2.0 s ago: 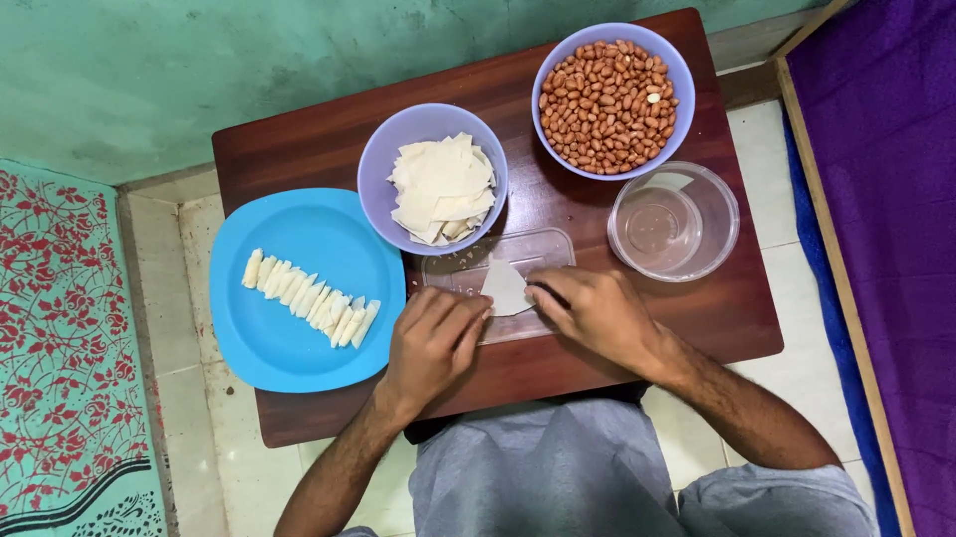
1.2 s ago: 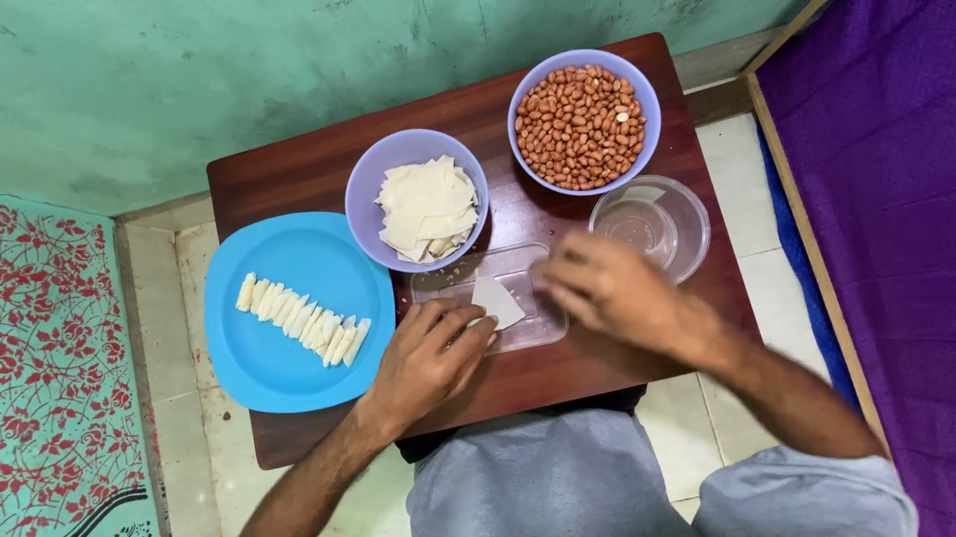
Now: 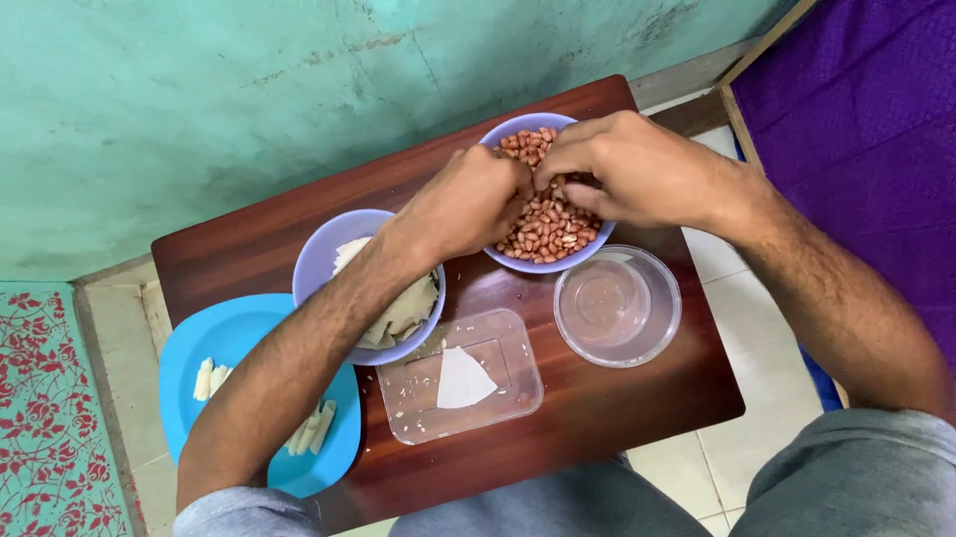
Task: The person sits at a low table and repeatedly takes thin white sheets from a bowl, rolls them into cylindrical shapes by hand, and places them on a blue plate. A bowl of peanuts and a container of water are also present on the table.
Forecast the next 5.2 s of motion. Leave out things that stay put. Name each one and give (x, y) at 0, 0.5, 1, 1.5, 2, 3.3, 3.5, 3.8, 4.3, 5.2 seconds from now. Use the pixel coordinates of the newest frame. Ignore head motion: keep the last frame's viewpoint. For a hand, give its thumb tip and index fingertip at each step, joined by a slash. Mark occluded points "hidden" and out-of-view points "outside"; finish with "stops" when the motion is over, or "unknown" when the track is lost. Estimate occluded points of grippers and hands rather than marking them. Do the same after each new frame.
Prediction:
reddish-brown peanut: hidden hidden hidden hidden hidden (541, 204) (530, 249) (502, 347) (463, 400) (455, 407)
left hand: (517, 206)/(521, 200) (507, 205)/(510, 195) (501, 216)/(508, 199) (512, 218)/(536, 159) (510, 192)/(523, 167) (540, 210)/(536, 194) (527, 250)/(525, 248) (493, 359)/(493, 360) (463, 424)/(459, 415) (450, 417)/(447, 412)
right hand: (567, 194)/(543, 188) (560, 189)/(529, 181) (555, 187)/(526, 185) (576, 227)/(566, 194) (552, 174)/(534, 159) (544, 199)/(540, 202) (532, 251)/(527, 243) (509, 358)/(495, 332) (474, 403)/(463, 398) (468, 403)/(464, 399)

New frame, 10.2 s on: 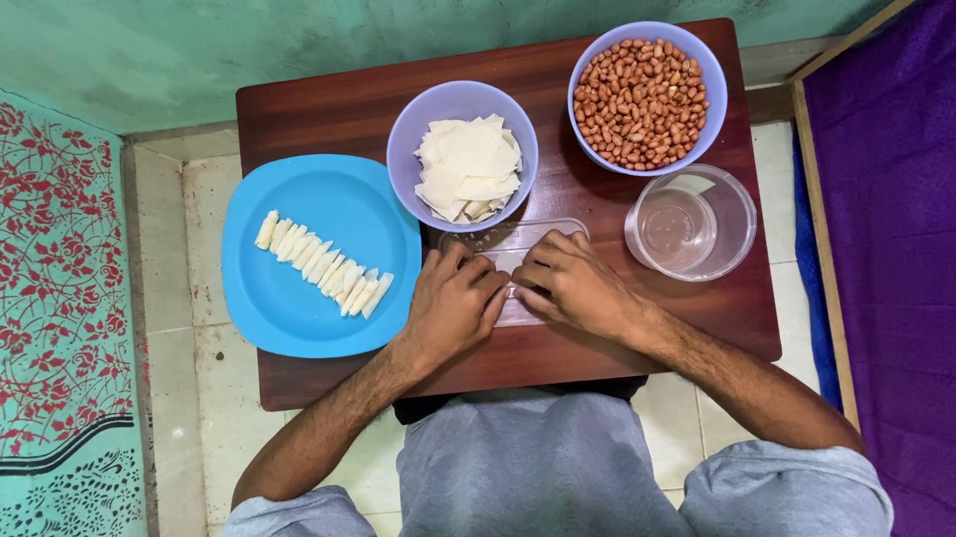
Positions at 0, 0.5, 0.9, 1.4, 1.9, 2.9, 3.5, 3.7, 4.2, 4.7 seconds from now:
thin white pastry sheet: (508, 265) (510, 264) (507, 264) (508, 270) (510, 268) (507, 263) (511, 277) (511, 288) (523, 292) (518, 309)
left hand: (507, 287)/(504, 282) (505, 279)/(503, 275) (504, 273)/(498, 273) (506, 279)/(499, 277) (505, 272)/(497, 274) (503, 266)/(499, 261) (506, 280)/(504, 273) (504, 283)/(505, 281) (514, 302)/(516, 297) (522, 312)/(520, 304)
right hand: (517, 288)/(529, 285) (519, 278)/(529, 280) (521, 273)/(525, 277) (521, 274)/(522, 273) (519, 269)/(525, 270) (519, 262)/(520, 261) (522, 277)/(511, 263) (518, 289)/(505, 282) (533, 300)/(525, 293) (530, 310)/(528, 305)

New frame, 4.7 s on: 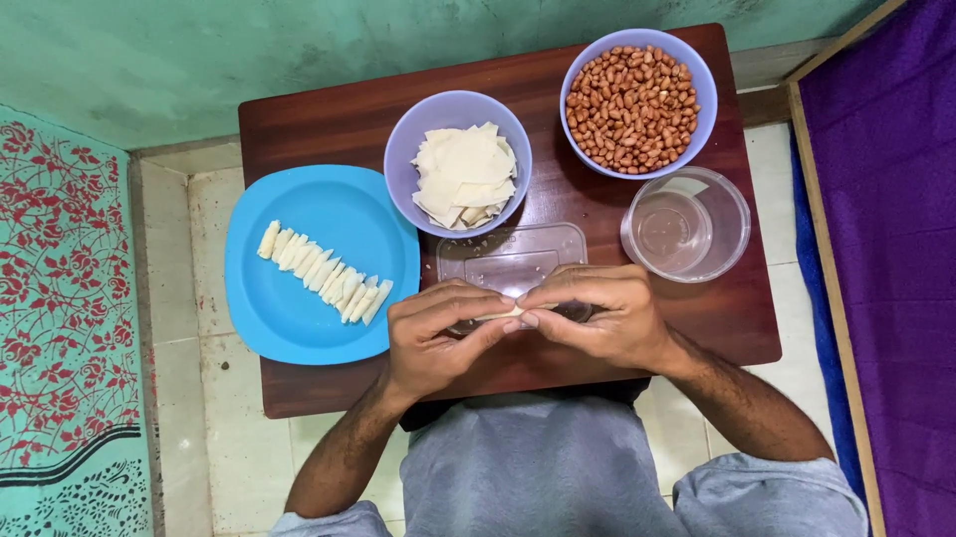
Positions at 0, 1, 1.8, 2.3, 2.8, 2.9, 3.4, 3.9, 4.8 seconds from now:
thin white pastry sheet: (514, 312) (501, 321) (491, 335) (489, 333) (488, 337) (492, 337) (484, 351) (476, 349) (463, 340)
left hand: (518, 315)/(515, 306) (497, 336)/(475, 294) (510, 337)/(500, 327) (497, 342)/(485, 330) (501, 342)/(491, 332) (505, 343)/(493, 335) (486, 363)/(474, 353) (497, 359)/(482, 344) (484, 344)/(471, 334)
right hand: (525, 313)/(523, 308) (527, 323)/(524, 317) (511, 333)/(510, 330) (538, 325)/(541, 310) (524, 335)/(523, 331) (508, 341)/(509, 323) (505, 349)/(507, 349) (500, 347)/(500, 349) (481, 338)/(481, 342)

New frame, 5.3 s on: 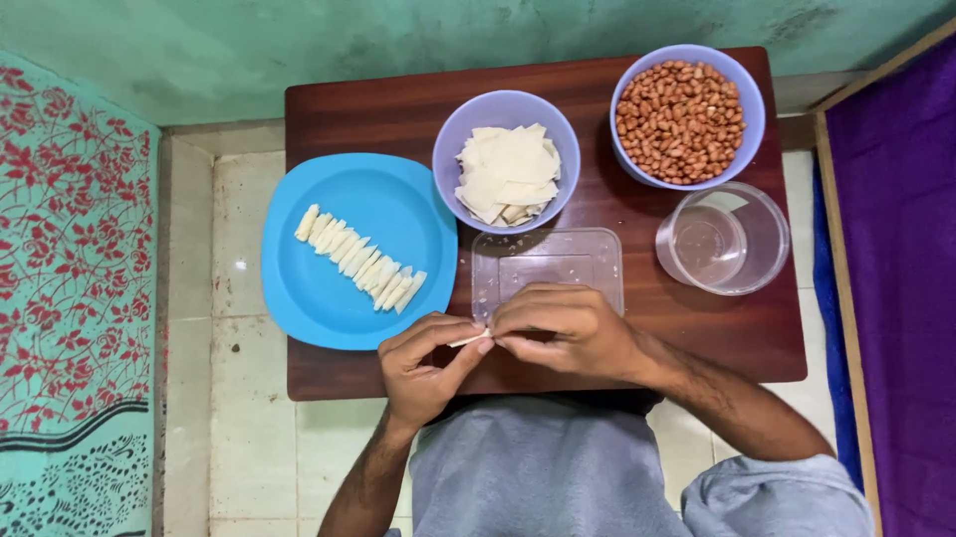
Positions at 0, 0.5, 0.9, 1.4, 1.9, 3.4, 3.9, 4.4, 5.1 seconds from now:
thin white pastry sheet: (475, 339) (393, 326) (345, 282) (345, 273) (354, 272) hidden hidden hidden hidden
left hand: (489, 337)/(483, 328) (395, 327)/(391, 325) (341, 283)/(340, 280) (342, 275)/(340, 270) (344, 276)/(345, 271) (503, 188)/(510, 151) (509, 189)/(514, 155) (500, 166)/(507, 155) (487, 159)/(506, 149)
right hand: (496, 332)/(487, 338) (402, 324)/(396, 324) (360, 270)/(344, 274) (362, 261)/(355, 263) (376, 262)/(367, 264) (541, 187)/(548, 167) (537, 164)/(541, 161) (528, 202)/(537, 187) (523, 170)/(527, 163)

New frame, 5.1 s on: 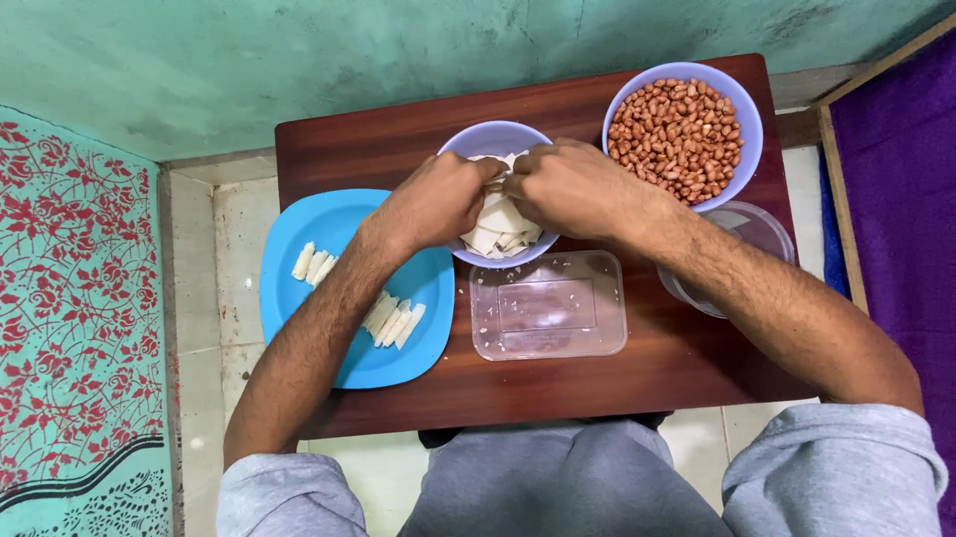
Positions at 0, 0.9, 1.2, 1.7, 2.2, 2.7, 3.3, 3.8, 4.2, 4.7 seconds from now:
thin white pastry sheet: hidden hidden hidden hidden (520, 208) (559, 252) (558, 314) (523, 251) hidden hidden
left hand: (480, 193)/(499, 180) (472, 203)/(492, 177) (493, 243)/(504, 175) (476, 224)/(499, 178) (506, 224)/(517, 163) (552, 268)/(554, 244) (555, 318)/(542, 288) (481, 254)/(506, 240) (465, 224)/(488, 231) (472, 223)/(469, 218)
right hand: (518, 201)/(522, 194) (503, 244)/(506, 225) (502, 221)/(500, 208) (515, 233)/(527, 229) (525, 217)/(520, 196) (559, 258)/(560, 236) (569, 321)/(567, 303) (541, 256)/(527, 243) (531, 230)/(532, 238) (514, 239)/(526, 233)

